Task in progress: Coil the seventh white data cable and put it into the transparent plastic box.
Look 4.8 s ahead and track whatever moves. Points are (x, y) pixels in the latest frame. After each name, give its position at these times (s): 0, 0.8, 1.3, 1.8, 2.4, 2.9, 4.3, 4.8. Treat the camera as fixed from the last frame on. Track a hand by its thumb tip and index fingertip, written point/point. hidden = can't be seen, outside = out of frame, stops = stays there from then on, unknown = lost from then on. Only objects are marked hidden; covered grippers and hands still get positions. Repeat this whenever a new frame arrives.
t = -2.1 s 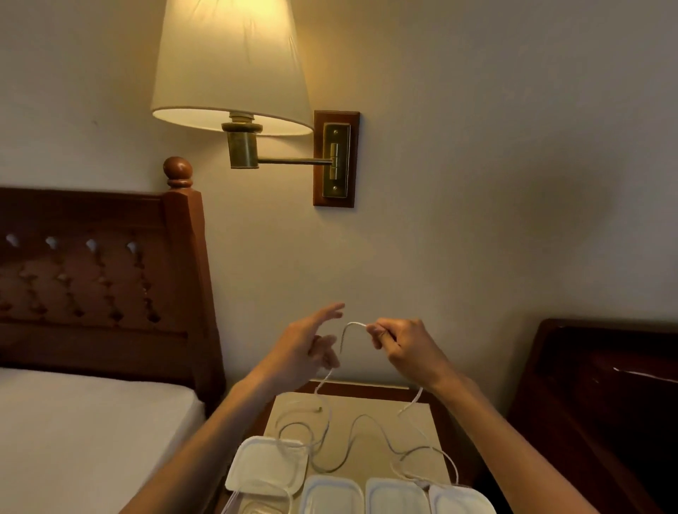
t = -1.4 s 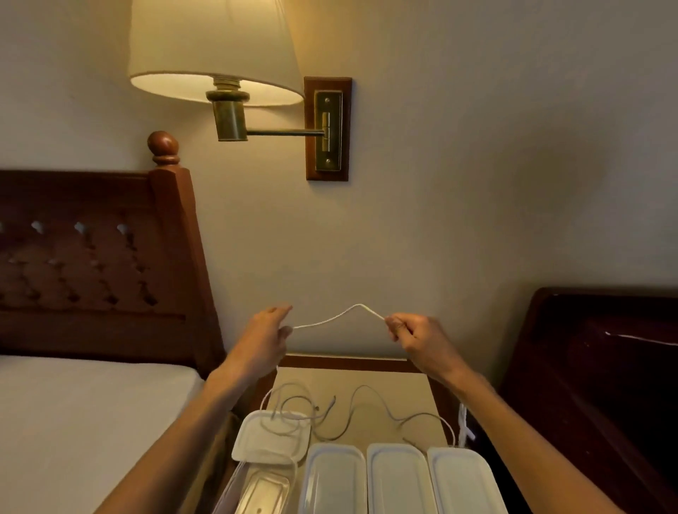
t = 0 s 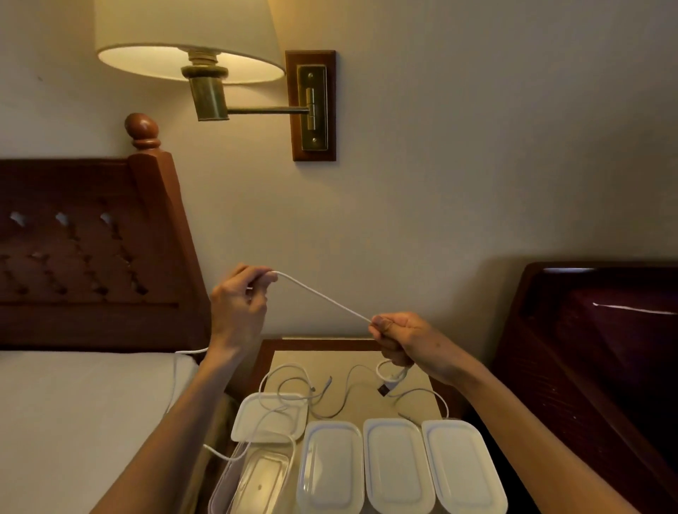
white USB data cable: (321, 295) (343, 324) (348, 348) (342, 344) (344, 323) (343, 301) (316, 259) (337, 255)
left hand: (273, 274)/(279, 276) (354, 372)/(345, 348) (341, 363)/(338, 352) (332, 370)/(334, 359) (330, 301)/(333, 298) (334, 292)/(334, 290) (267, 242)/(250, 257) (282, 262)/(263, 285)
right hand: (373, 319)/(374, 342) (367, 315)/(356, 315) (352, 346)/(351, 348) (374, 331)/(365, 344) (337, 340)/(351, 356) (349, 306)/(342, 319) (382, 265)/(382, 295) (414, 255)/(412, 267)

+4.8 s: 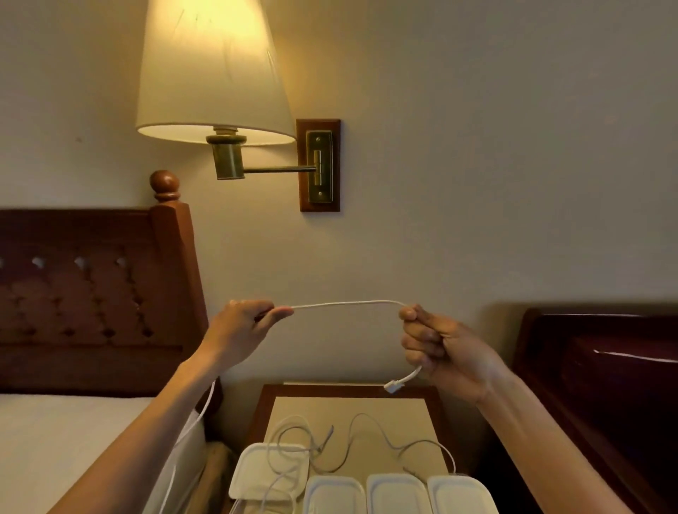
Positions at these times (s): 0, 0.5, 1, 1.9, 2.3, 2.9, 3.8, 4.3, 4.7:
white USB data cable: (341, 303) (382, 314) (387, 272) (400, 184) (406, 235) (388, 240) (378, 265) (409, 254) (390, 274)
left hand: (289, 309)/(271, 330) (377, 342)/(350, 357) (387, 224)/(378, 251) (336, 260)/(329, 287) (408, 245)/(404, 255) (340, 227)/(335, 255) (374, 221)/(363, 242) (401, 314)/(362, 337) (388, 241)/(367, 262)
right hand: (413, 305)/(411, 317) (393, 274)/(369, 285) (385, 252)/(370, 270) (440, 157)/(445, 163) (394, 200)/(374, 227) (408, 204)/(413, 219) (394, 230)/(385, 254) (414, 211)/(399, 232) (384, 240)/(372, 274)

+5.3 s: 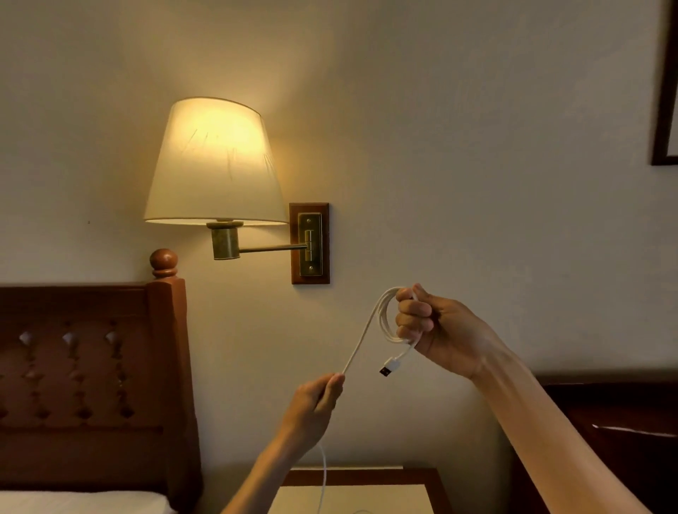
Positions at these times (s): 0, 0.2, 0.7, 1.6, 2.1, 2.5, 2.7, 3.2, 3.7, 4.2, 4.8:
white USB data cable: (390, 316) (390, 328) (359, 376) (363, 363) (341, 404) (356, 389) (364, 383) (371, 401) (354, 383) (348, 383) (343, 402)
left hand: (346, 376)/(342, 401) (373, 398)/(343, 422) (350, 349)/(339, 368) (362, 414)/(344, 447) (334, 380)/(330, 408) (324, 419)/(327, 435) (326, 441)/(334, 455) (291, 391)/(299, 404) (318, 371)/(329, 384) (325, 464)/(318, 472) (328, 401)/(314, 357)
right hand: (409, 284)/(407, 295) (390, 292)/(377, 313) (352, 344)/(347, 375) (358, 335)/(348, 356) (337, 376)/(340, 404) (362, 352)/(359, 377) (372, 347)/(366, 369) (375, 366)/(371, 386) (369, 349)/(365, 367) (358, 352)/(348, 371) (343, 376)/(338, 402)

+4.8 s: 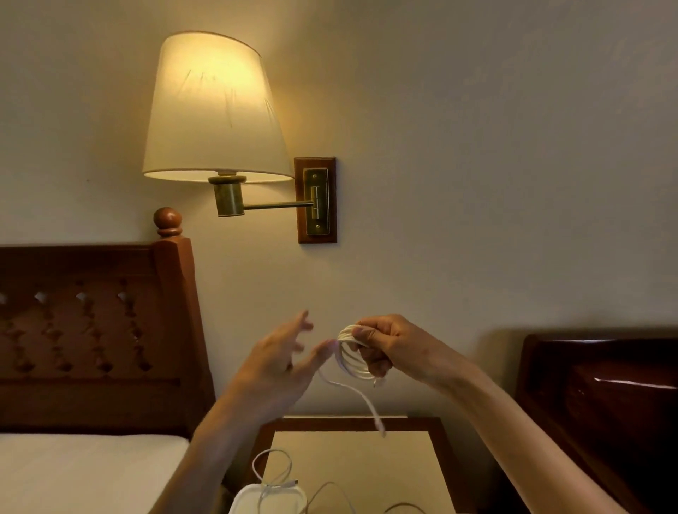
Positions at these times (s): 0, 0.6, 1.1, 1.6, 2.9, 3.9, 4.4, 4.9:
white USB data cable: (353, 353) (340, 358) (338, 354) (327, 349) (342, 351) (337, 357) (335, 364) (332, 415)
left hand: (339, 351)/(323, 310) (330, 325)/(341, 353) (323, 327)/(337, 347) (303, 320)/(327, 343) (307, 324)/(328, 350) (300, 335)/(337, 343) (315, 343)/(310, 338) (304, 411)/(299, 416)
right hand: (353, 328)/(348, 352) (351, 333)/(338, 343) (354, 334)/(355, 336) (342, 347)/(357, 325) (374, 357)/(368, 360) (355, 346)/(345, 338) (351, 353)/(339, 356) (344, 394)/(330, 391)

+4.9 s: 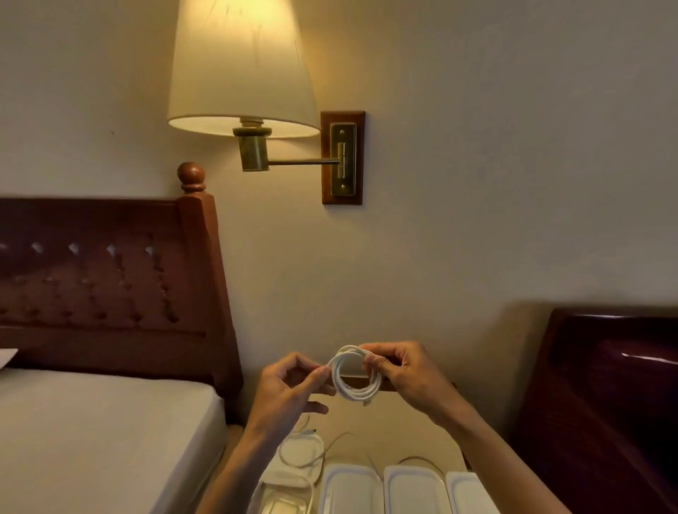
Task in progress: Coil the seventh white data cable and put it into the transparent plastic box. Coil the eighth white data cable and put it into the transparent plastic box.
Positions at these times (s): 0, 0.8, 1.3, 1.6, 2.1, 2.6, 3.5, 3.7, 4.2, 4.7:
white USB data cable: (356, 374) outside outside outside outside outside hidden hidden hidden hidden
grayish-white data cable: (328, 447) (328, 447) (328, 447) (328, 447) (328, 447) (338, 423) (374, 251) (378, 256) (411, 203) (453, 239)
left hand: (327, 369)/(322, 374) outside outside outside/(255, 494) outside (290, 488)/(290, 481) (319, 219)/(322, 215) (312, 220)/(312, 215) (344, 215)/(347, 227) (454, 199)/(437, 226)
right hand: (367, 355)/(353, 352) (280, 498)/(268, 492) outside/(272, 504) (281, 497)/(277, 484) (292, 501)/(292, 489) (353, 417)/(352, 432) (440, 280)/(443, 299) (456, 276)/(473, 295) (527, 165)/(520, 180) (446, 195)/(427, 230)

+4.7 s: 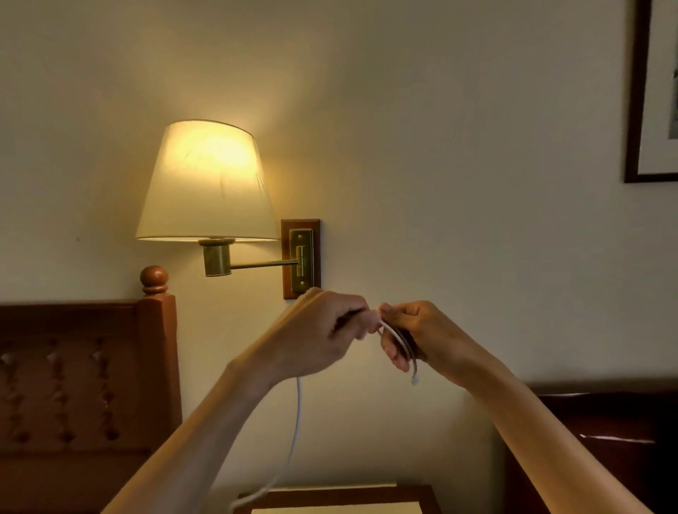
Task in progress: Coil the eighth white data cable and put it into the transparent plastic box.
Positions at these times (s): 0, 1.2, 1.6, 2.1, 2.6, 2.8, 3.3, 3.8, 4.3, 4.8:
grayish-white data cable: (396, 337) (367, 375) (356, 384) (377, 375) (398, 351) (403, 352) (357, 421) (358, 421) (364, 432) (382, 414)
left hand: (383, 313)/(372, 337) (386, 401)/(371, 421) (341, 345)/(342, 355) (294, 376)/(294, 402) (286, 401)/(286, 424) (328, 459)/(321, 473) (341, 386)/(342, 400) (346, 383)/(353, 411) (343, 394)/(345, 413) (303, 405)/(300, 424)
right hand: (382, 303)/(370, 334) (358, 337)/(341, 365) (360, 345)/(346, 374) (386, 340)/(390, 353) (413, 322)/(417, 331) (409, 319)/(404, 332) (360, 383)/(348, 418) (368, 381)/(374, 404) (375, 391)/(374, 415) (394, 376)/(398, 396)

